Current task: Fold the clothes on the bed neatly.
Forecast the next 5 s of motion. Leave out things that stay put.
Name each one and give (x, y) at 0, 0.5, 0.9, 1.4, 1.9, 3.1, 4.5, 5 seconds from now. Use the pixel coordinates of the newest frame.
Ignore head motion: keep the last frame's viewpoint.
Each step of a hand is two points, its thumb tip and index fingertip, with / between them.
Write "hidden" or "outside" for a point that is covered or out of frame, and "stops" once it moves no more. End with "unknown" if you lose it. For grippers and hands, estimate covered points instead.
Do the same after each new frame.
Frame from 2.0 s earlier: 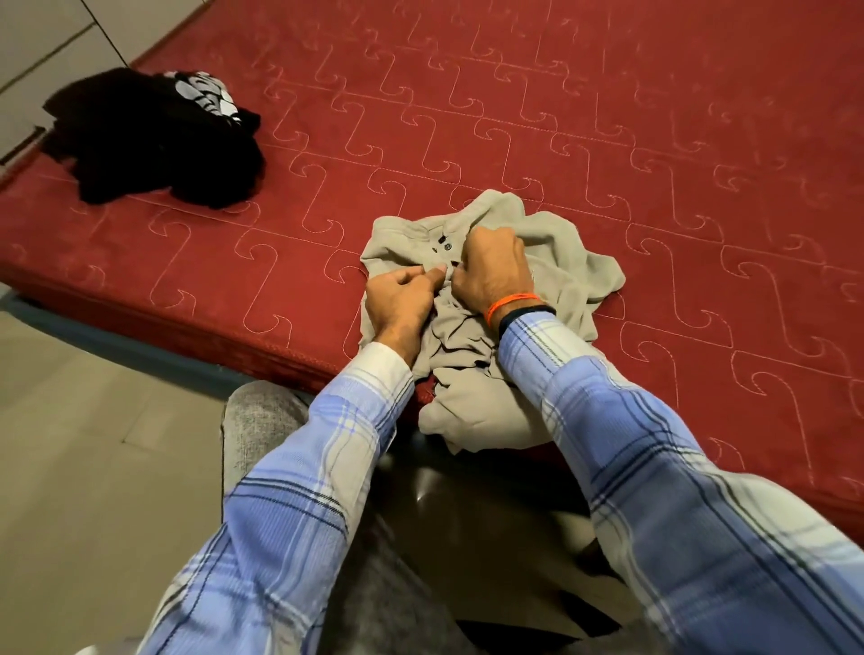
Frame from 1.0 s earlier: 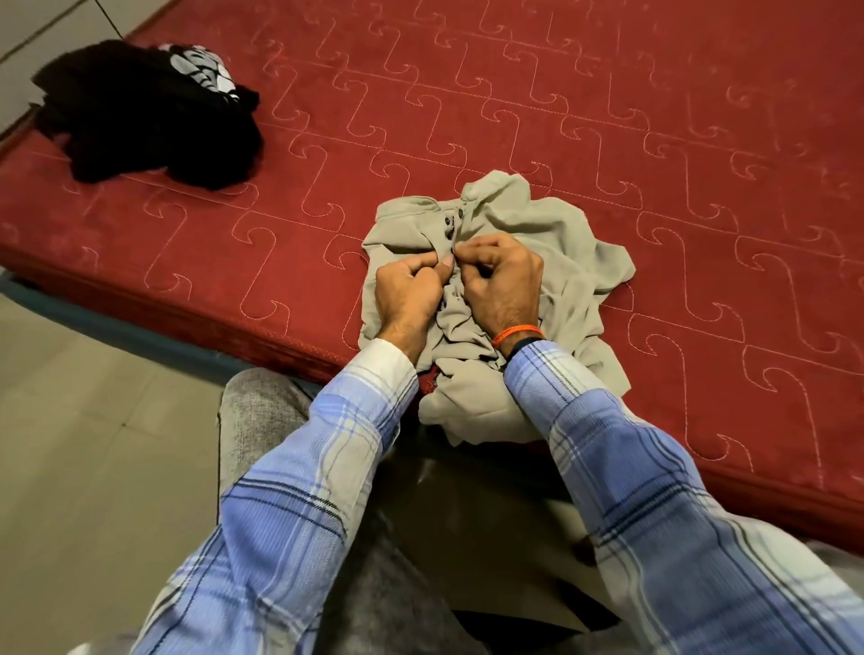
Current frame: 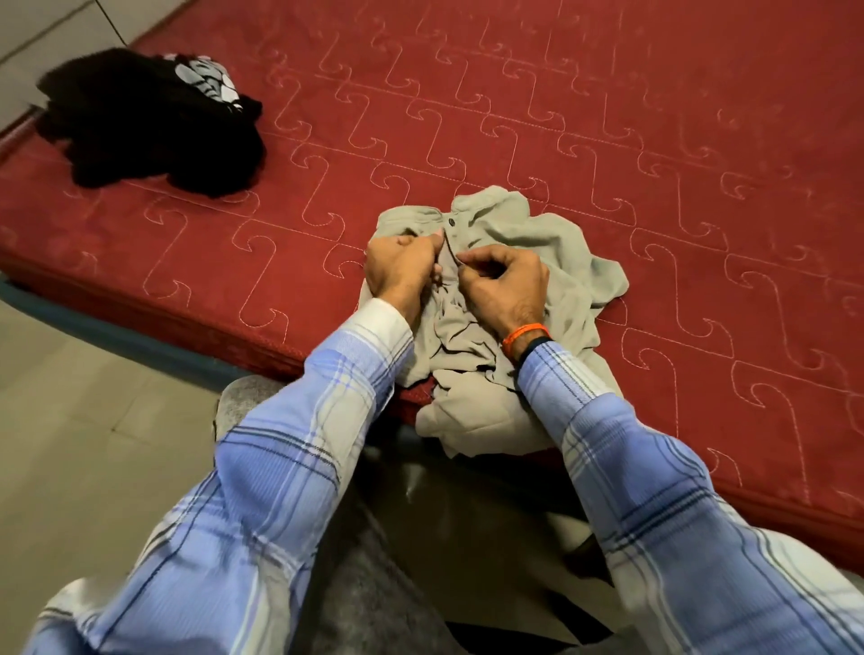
beige buttoned T-shirt: (483, 321) (480, 321) (483, 321) (480, 322) (479, 322) (492, 318) (497, 348) (516, 340)
left hand: (443, 233)/(440, 252) (434, 240)/(433, 248) (438, 242)/(437, 248) (436, 249)/(438, 259) (436, 261)/(440, 266) (453, 225)/(434, 225) (443, 229)/(376, 224) (502, 292)/(448, 267)
right hand: (466, 267)/(460, 254) (459, 239)/(456, 226) (446, 236)/(446, 228) (444, 250)/(441, 250) (444, 261)/(441, 264) (454, 311)/(467, 306) (523, 236)/(537, 245) (573, 191)/(586, 211)

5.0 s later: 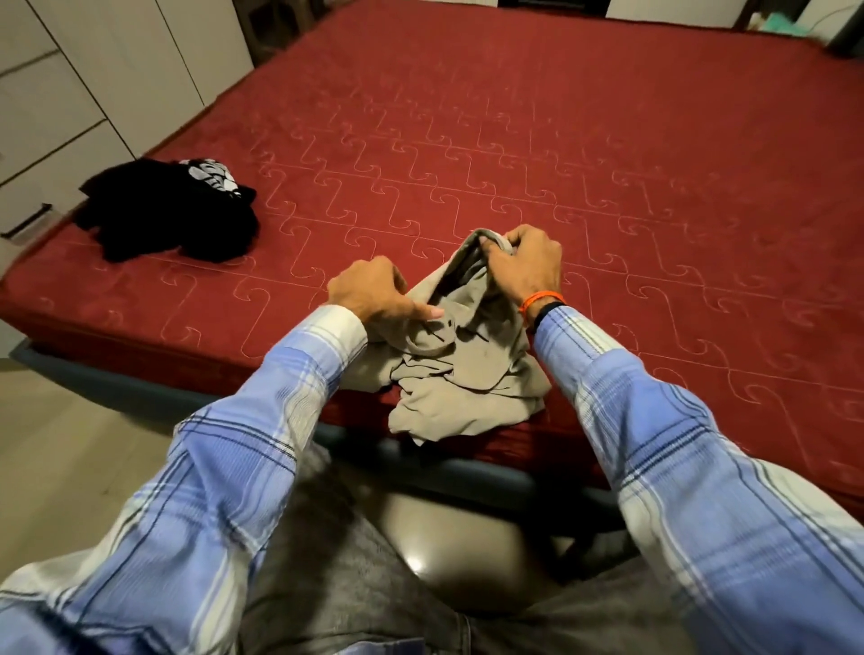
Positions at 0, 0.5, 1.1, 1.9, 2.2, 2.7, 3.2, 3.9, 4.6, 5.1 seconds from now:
beige buttoned T-shirt: (459, 344) (453, 317) (476, 298) (598, 221) (635, 158) (760, 65) (828, 85) (821, 73) (813, 64) outside
left hand: (443, 308)/(404, 296) (380, 210)/(398, 220) (398, 187)/(390, 190) outside outside outside outside outside outside outside
right hand: (484, 233)/(497, 246) (545, 230)/(522, 225) (588, 177)/(580, 175) outside outside outside outside outside outside outside

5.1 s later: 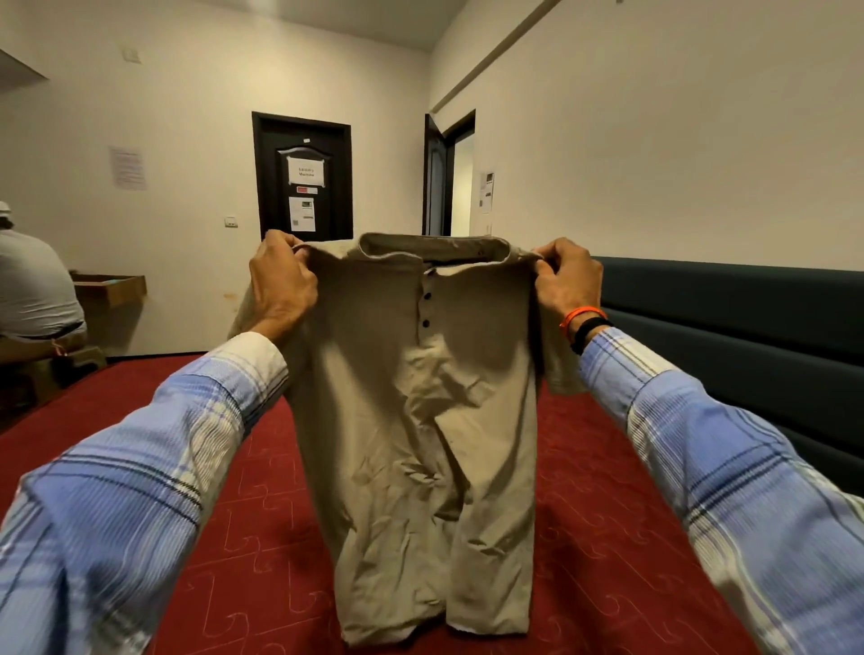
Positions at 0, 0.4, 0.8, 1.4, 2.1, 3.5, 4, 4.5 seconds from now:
beige buttoned T-shirt: (425, 425) (421, 444) (418, 465) (457, 424) (403, 559) outside outside outside
left hand: (300, 246)/(291, 242) (301, 248)/(294, 242) (309, 264)/(302, 264) (351, 258)/(352, 260) (283, 473)/(295, 457) outside outside outside
right hand: (543, 253)/(541, 251) (547, 254)/(546, 252) (539, 277)/(535, 281) (548, 261)/(545, 259) (463, 513)/(453, 504) outside outside outside

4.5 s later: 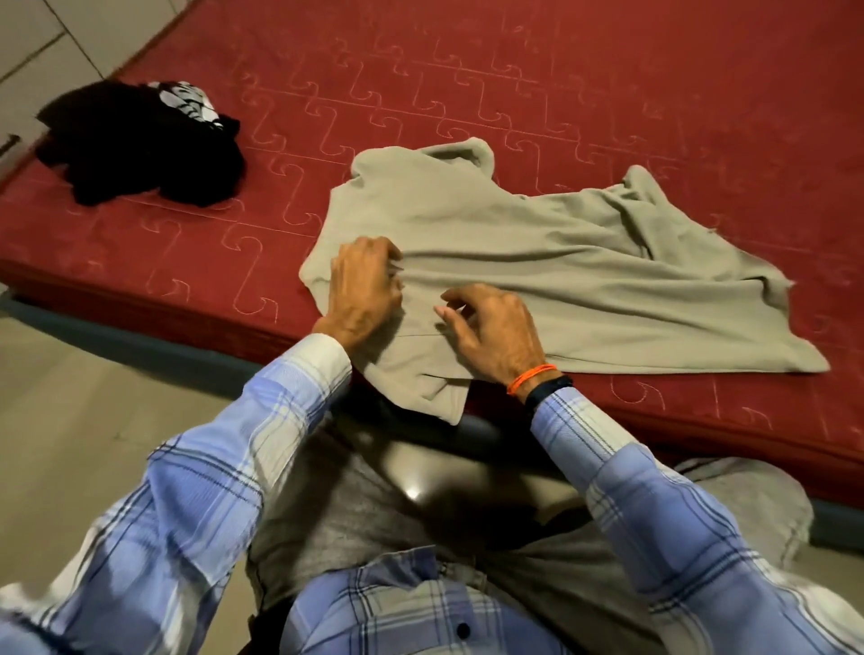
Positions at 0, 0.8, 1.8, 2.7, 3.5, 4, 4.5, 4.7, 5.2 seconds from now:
beige buttoned T-shirt: (533, 277) (540, 276) (529, 284) (542, 295) (533, 292) (509, 287) (520, 290) stops
left hand: (396, 276)/(394, 256) (488, 357)/(499, 325) (619, 373)/(626, 357) (605, 425)/(642, 384) (643, 327)/(618, 300) (618, 171)/(586, 183) (606, 159)/(591, 164) (627, 181)/(597, 179) (627, 187)/(618, 163)
right hand: (441, 306)/(446, 298) (571, 350)/(572, 349) (726, 386)/(714, 365) (767, 431)/(759, 413) (706, 293)/(713, 290) (657, 187)/(665, 168) (697, 171)/(694, 170) (720, 169)/(722, 179) (722, 179)/(726, 188)

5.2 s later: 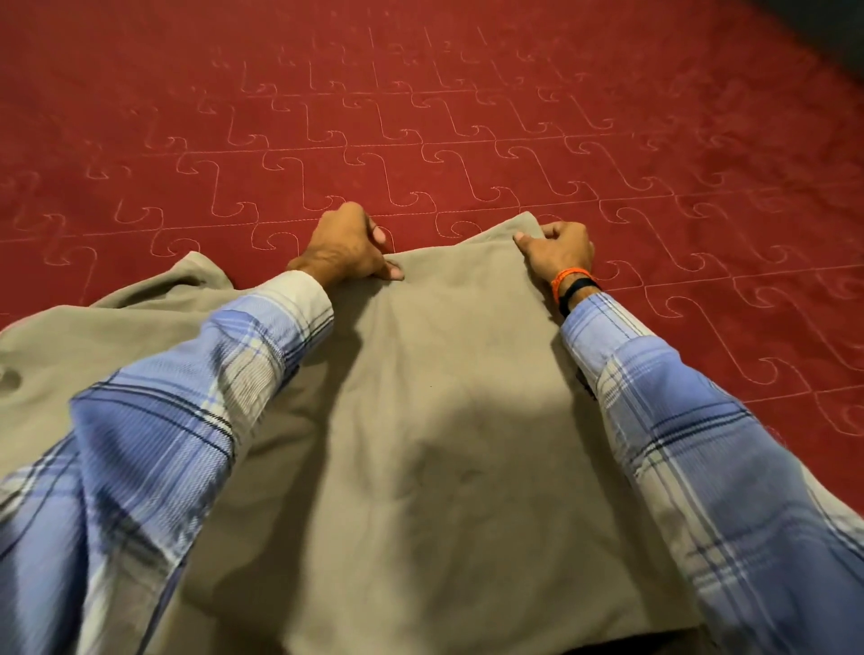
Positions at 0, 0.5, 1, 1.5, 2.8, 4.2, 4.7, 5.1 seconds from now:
beige buttoned T-shirt: (317, 446) (317, 442) (314, 441) (318, 439) (316, 430) (295, 457) (290, 471) (280, 484)
left hand: (408, 274)/(384, 249) (399, 262)/(385, 254) (400, 245)/(392, 254) (413, 251)/(390, 250) (395, 231)/(354, 231) (403, 372)/(368, 325) (411, 457)/(367, 393) (437, 553)/(388, 465)
right hand: (519, 230)/(530, 235) (515, 219)/(523, 232) (514, 224)/(521, 231) (512, 215)/(524, 227) (528, 215)/(539, 219) (427, 390)/(465, 327) (441, 474)/(487, 391) (475, 560)/(528, 463)

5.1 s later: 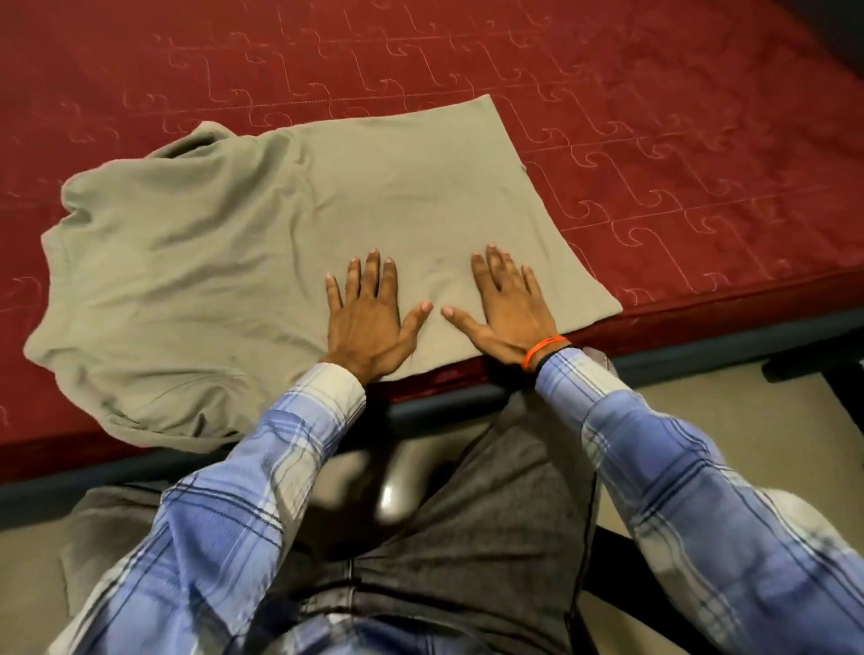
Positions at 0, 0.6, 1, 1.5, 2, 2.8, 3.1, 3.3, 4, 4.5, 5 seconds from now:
beige buttoned T-shirt: (311, 263) (313, 266) (311, 266) (317, 266) (313, 266) (288, 233) (287, 233) (289, 237) stops
left hand: (424, 301)/(385, 258) (417, 317)/(393, 275) (421, 323)/(409, 301) (418, 359)/(424, 349) (377, 367)/(394, 334) (334, 231)/(316, 236) (356, 248)/(349, 232) (420, 268)/(395, 244) (419, 272)/(391, 236) stops
right hand: (449, 305)/(483, 252) (478, 350)/(481, 290) (494, 347)/(487, 305) (525, 341)/(505, 317) (581, 312)/(551, 285) (540, 192)/(546, 195) (530, 201)/(539, 175) (443, 246)/(463, 213) (514, 225)/(535, 207) (555, 210)/(566, 218) (562, 233)/(582, 203)

